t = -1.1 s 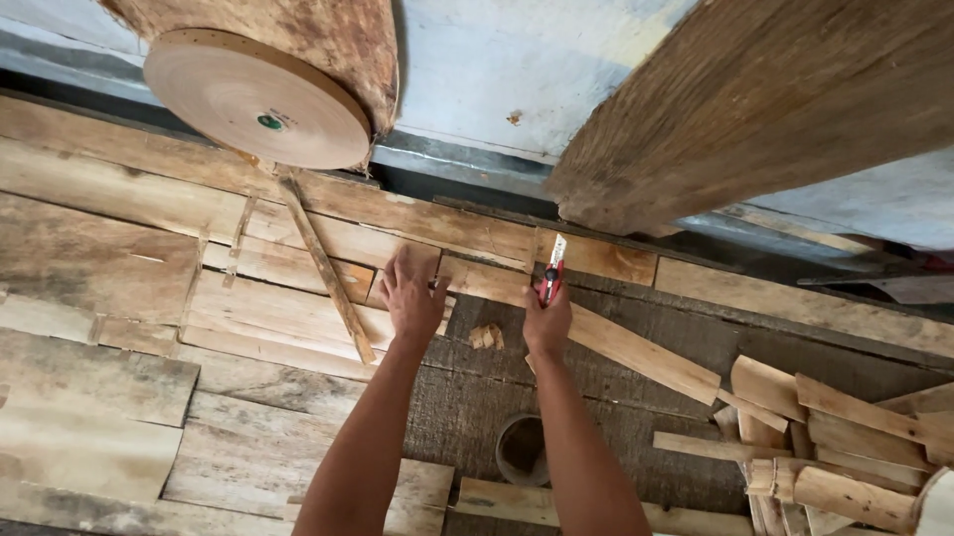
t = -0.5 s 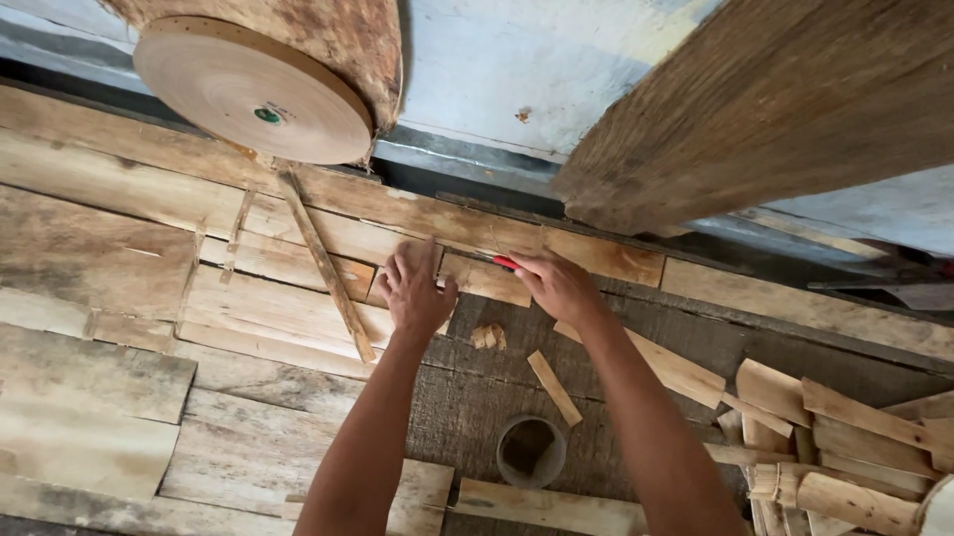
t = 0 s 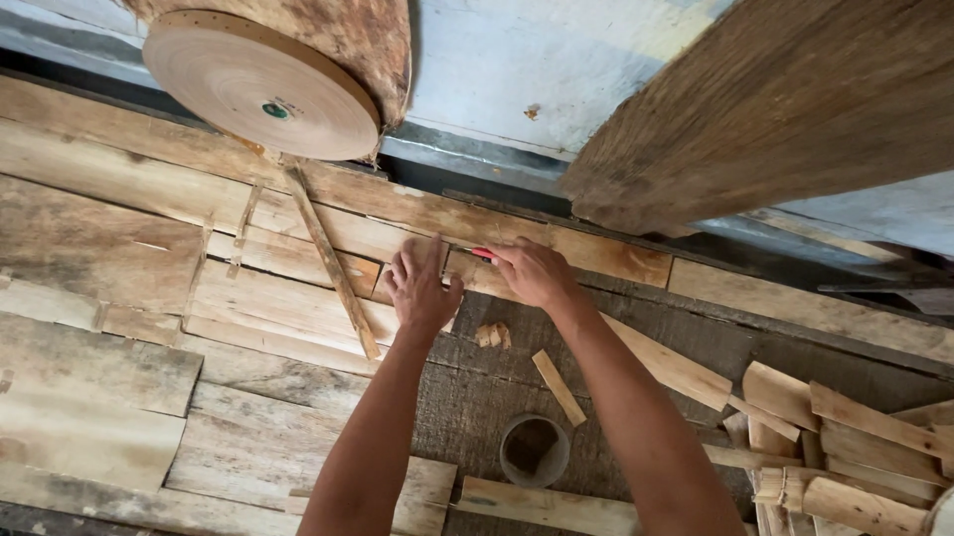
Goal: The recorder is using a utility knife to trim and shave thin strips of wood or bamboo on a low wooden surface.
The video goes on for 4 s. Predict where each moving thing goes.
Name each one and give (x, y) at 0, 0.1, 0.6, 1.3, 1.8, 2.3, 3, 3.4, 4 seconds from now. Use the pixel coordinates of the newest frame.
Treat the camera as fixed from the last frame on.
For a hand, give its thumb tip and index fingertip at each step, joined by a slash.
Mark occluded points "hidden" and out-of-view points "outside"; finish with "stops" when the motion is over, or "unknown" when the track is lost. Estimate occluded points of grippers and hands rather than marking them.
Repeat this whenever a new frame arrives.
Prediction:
red utility knife: (483, 253) (483, 253) (483, 253) (488, 252) (491, 252) (495, 254) (499, 254) (507, 256) (520, 261)
right hand: (496, 261)/(490, 243) (495, 259)/(487, 244) (494, 257)/(487, 244) (505, 250)/(489, 244) (502, 253)/(492, 248) (511, 256)/(494, 249) (513, 257)/(503, 249) (518, 259)/(507, 250) (533, 265)/(524, 260)

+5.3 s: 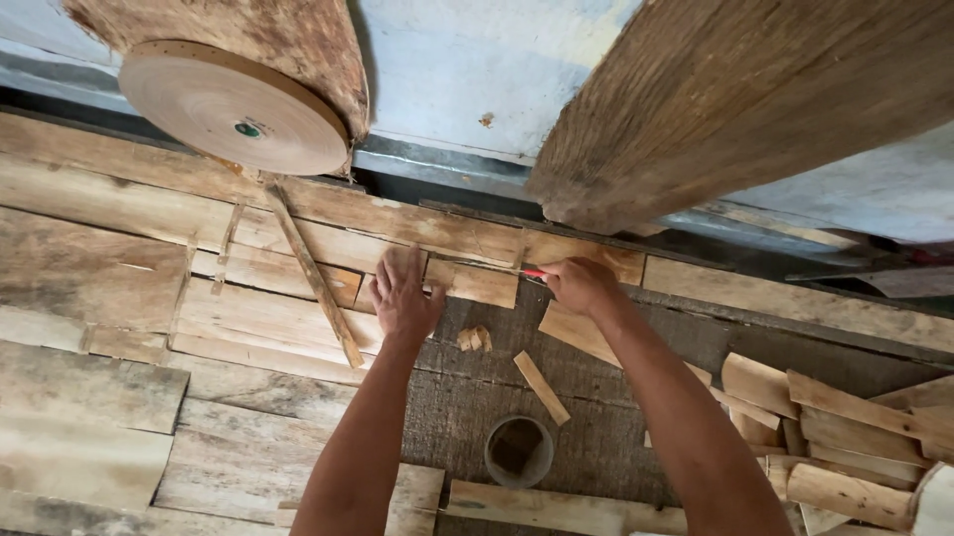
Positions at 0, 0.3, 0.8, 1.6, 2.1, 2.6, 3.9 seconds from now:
red utility knife: (535, 274) (538, 275) (547, 279) (580, 290) (535, 267) (492, 236) (584, 325)
thin wood sliver: hidden hidden hidden (542, 277) (511, 247) (477, 214) (483, 214)
left hand: (444, 286)/(414, 241) (443, 288)/(414, 242) (443, 287)/(413, 241) (442, 287)/(413, 242) (438, 284)/(412, 239) (430, 285)/(408, 241) (409, 283)/(414, 268)
right hand: (549, 275)/(541, 267) (552, 278)/(544, 272) (559, 283)/(547, 271) (577, 301)/(594, 294) (539, 277)/(544, 269) (494, 244)/(500, 237) (574, 350)/(597, 317)

